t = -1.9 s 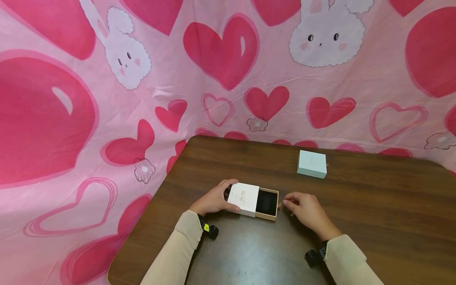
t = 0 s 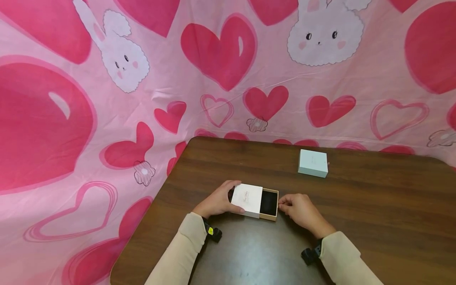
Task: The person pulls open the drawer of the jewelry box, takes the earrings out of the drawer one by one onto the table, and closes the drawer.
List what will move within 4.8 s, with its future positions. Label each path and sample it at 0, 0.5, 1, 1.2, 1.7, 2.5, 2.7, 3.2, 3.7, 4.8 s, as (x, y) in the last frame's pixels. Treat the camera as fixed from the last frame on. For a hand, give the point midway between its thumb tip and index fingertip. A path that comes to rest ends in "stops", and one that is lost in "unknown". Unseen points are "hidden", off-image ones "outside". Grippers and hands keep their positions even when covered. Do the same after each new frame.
white jewelry box: (247, 199) (249, 200) (251, 201) (252, 201) (255, 202) (257, 204) (258, 204) stops
left hand: (242, 198) (244, 198) (246, 199) (247, 199) (250, 200) (253, 201) stops

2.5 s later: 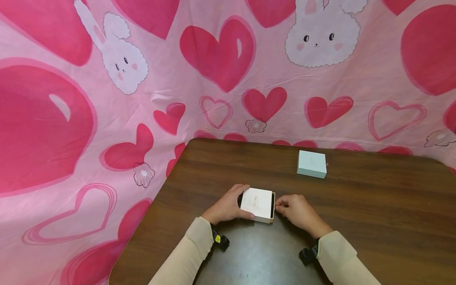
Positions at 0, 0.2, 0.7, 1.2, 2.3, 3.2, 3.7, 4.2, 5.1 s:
white jewelry box: (256, 204) (258, 204) (258, 204) (261, 205) (268, 207) (289, 212) stops
left hand: (253, 202) (253, 202) (254, 203) (256, 204) (255, 204) (254, 198) (257, 184) (266, 172) (300, 166)
right hand: (276, 212) (276, 212) (275, 212) (275, 211) (280, 210) (295, 212) (306, 211) (312, 207) (332, 209)

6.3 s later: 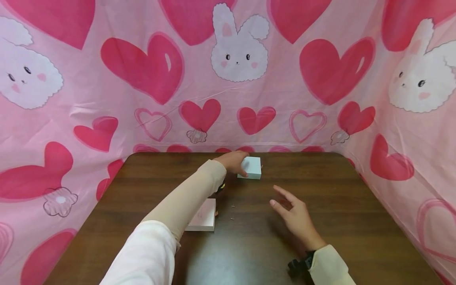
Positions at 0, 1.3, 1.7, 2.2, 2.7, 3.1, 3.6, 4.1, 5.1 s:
light blue jewelry box: (249, 167) (251, 168) (255, 171) (257, 176) (258, 180) (260, 185) (261, 191) (264, 199) (268, 204)
left hand: (249, 166) (250, 168) (254, 171) (255, 177) (256, 183) (257, 187) (260, 194) (263, 201) (266, 207)
right hand: (273, 195) (288, 191) (288, 191) (291, 190) (291, 191) (292, 192) (291, 195) (287, 197) (282, 197)

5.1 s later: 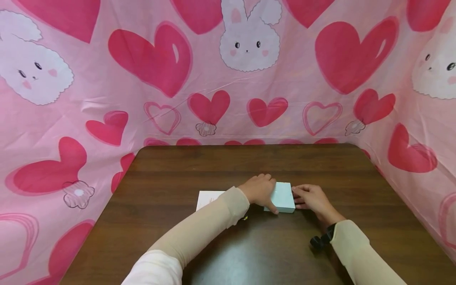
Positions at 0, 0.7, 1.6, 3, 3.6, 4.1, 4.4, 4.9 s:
right hand: (294, 191) (295, 192) (296, 196) (298, 199) (303, 199) (307, 199) (309, 199) (314, 199)

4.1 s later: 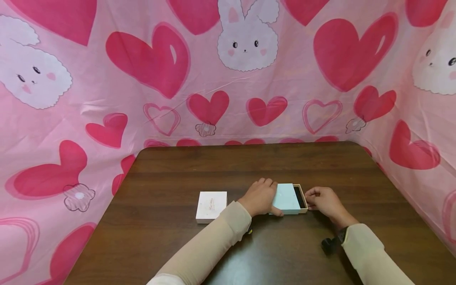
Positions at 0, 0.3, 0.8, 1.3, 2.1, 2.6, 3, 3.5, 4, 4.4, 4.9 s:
right hand: (308, 199) (310, 198) (315, 198) (318, 198) (322, 199) (322, 198) (323, 198) (324, 197) (326, 193) (326, 191) (322, 191)

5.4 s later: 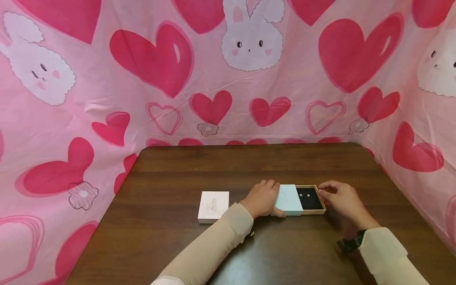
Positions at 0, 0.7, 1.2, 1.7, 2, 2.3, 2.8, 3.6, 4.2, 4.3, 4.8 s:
right hand: (321, 191) (315, 191) (312, 192) (311, 193) (311, 194) (308, 195) (308, 197) (309, 200) (309, 198) stops

